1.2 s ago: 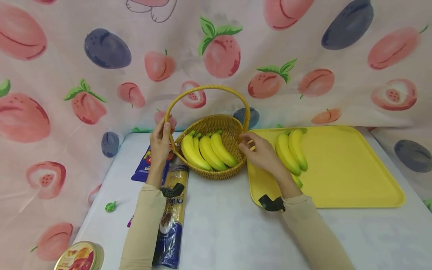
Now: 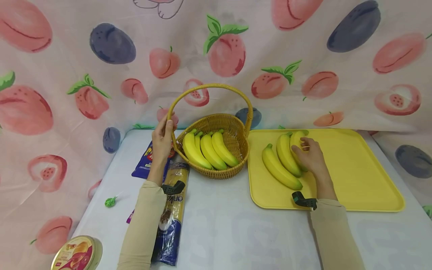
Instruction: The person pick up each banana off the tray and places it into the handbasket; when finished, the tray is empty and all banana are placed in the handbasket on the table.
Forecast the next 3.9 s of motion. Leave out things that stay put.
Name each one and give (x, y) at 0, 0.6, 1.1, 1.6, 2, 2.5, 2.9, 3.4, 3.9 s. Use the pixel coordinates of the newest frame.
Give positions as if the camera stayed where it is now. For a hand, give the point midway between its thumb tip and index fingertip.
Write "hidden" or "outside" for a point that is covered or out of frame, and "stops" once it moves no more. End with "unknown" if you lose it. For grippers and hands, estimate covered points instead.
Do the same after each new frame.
yellow banana: (296, 148) (297, 149) (298, 148) (287, 145) (275, 147) (259, 153) (252, 153) (246, 149) (239, 148)
right hand: (298, 142) (300, 145) (302, 143) (292, 140) (279, 142) (263, 151) (256, 151) (250, 149) (243, 149)

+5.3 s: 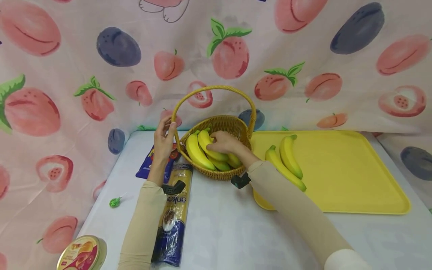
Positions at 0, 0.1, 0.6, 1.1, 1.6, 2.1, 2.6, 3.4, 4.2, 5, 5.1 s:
yellow banana: (288, 156) (288, 156) (288, 156) (288, 156) (288, 156) (288, 156) (291, 155) (288, 152) (268, 155) (245, 153) (242, 151)
right hand: (210, 143) (209, 143) (209, 141) (231, 141) (262, 143) (286, 144) (291, 148) (289, 145) (271, 151) (248, 151) (245, 148)

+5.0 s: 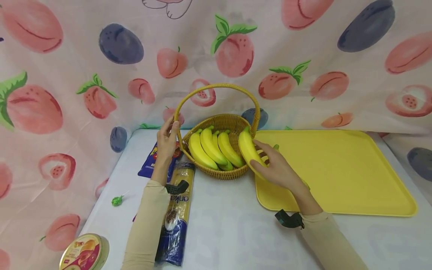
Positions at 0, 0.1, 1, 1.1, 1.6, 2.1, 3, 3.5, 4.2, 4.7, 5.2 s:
yellow banana: (250, 154) (247, 151) (220, 143) (220, 143) stops
yellow banana: (294, 169) (294, 169) (294, 169) (294, 169) (294, 169) (294, 169) (294, 169) (284, 169) (281, 171) (282, 173) (279, 171)
right hand: (252, 151) (249, 148) (222, 137) (221, 138) (225, 137) (243, 140) (280, 153) (282, 161) (282, 166) (280, 164) (274, 163)

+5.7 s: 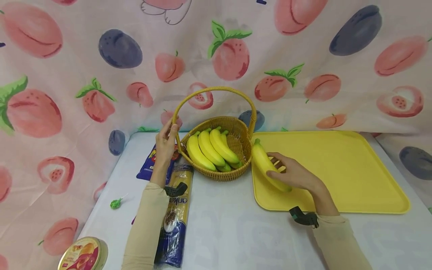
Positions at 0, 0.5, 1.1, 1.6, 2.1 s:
yellow banana: (266, 167) (252, 157) (238, 142) (231, 140) (230, 142)
right hand: (265, 164) (252, 154) (238, 137) (230, 131) (229, 135)

